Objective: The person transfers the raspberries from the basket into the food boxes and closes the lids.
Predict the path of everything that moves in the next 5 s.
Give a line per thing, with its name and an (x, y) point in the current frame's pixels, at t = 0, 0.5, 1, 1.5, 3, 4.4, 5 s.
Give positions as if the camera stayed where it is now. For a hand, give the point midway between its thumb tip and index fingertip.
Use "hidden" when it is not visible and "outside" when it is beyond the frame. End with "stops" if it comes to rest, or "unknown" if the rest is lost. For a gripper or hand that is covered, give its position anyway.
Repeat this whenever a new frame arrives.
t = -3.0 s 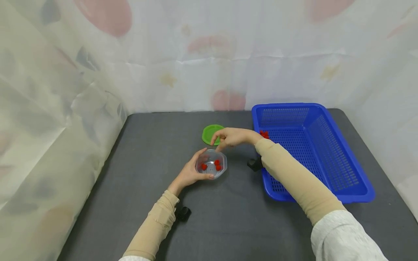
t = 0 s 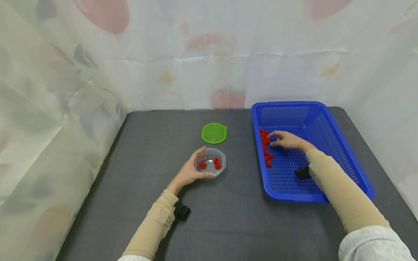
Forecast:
red raspberry: (268, 141) (268, 143) (269, 144) (269, 144) (269, 124) (219, 127) (209, 142)
right hand: (265, 142) (266, 143) (267, 145) (267, 144) (267, 123) (215, 126) (205, 142)

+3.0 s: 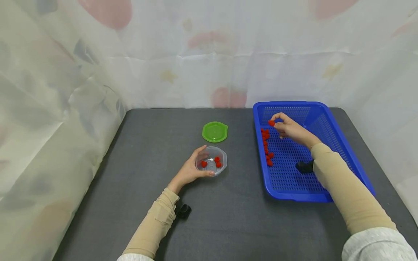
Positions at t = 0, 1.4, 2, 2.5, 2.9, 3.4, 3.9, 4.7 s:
red raspberry: (271, 123) (221, 126) (211, 140) (212, 150) (211, 151) (208, 159) stops
right hand: (269, 122) (218, 125) (206, 141) (207, 149) (207, 150) (207, 150) (206, 153) (213, 145)

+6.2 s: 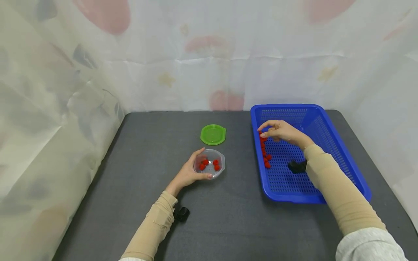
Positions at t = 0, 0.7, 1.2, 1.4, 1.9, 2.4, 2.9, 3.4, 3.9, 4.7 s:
red raspberry: hidden (263, 147) (263, 147) (263, 147) (264, 147) (265, 146) (267, 144) (270, 138) (269, 129) (236, 128)
right hand: (256, 133) (260, 141) (260, 145) (261, 145) (262, 147) (262, 147) (264, 145) (269, 140) (268, 131) (234, 130)

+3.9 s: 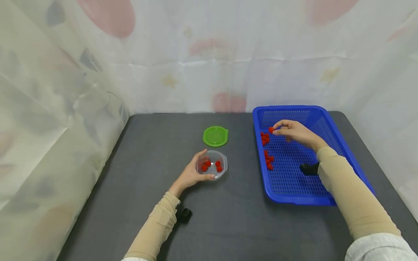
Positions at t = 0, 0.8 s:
red raspberry: (271, 130) (238, 129)
right hand: (270, 132) (237, 131)

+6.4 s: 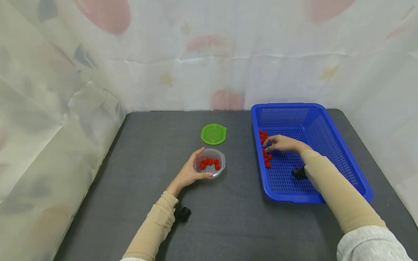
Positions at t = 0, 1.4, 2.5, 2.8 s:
red raspberry: (265, 151) (266, 145) (262, 131) (252, 130)
right hand: (261, 149) (263, 146) (259, 132) (249, 131)

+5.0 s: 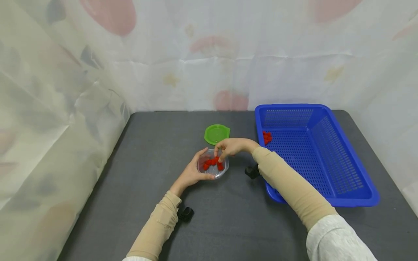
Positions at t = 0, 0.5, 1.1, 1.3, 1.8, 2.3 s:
red raspberry: (216, 159) (217, 161) (212, 170) stops
right hand: (212, 159) (212, 161) (213, 162) (213, 161) (213, 162) (223, 148)

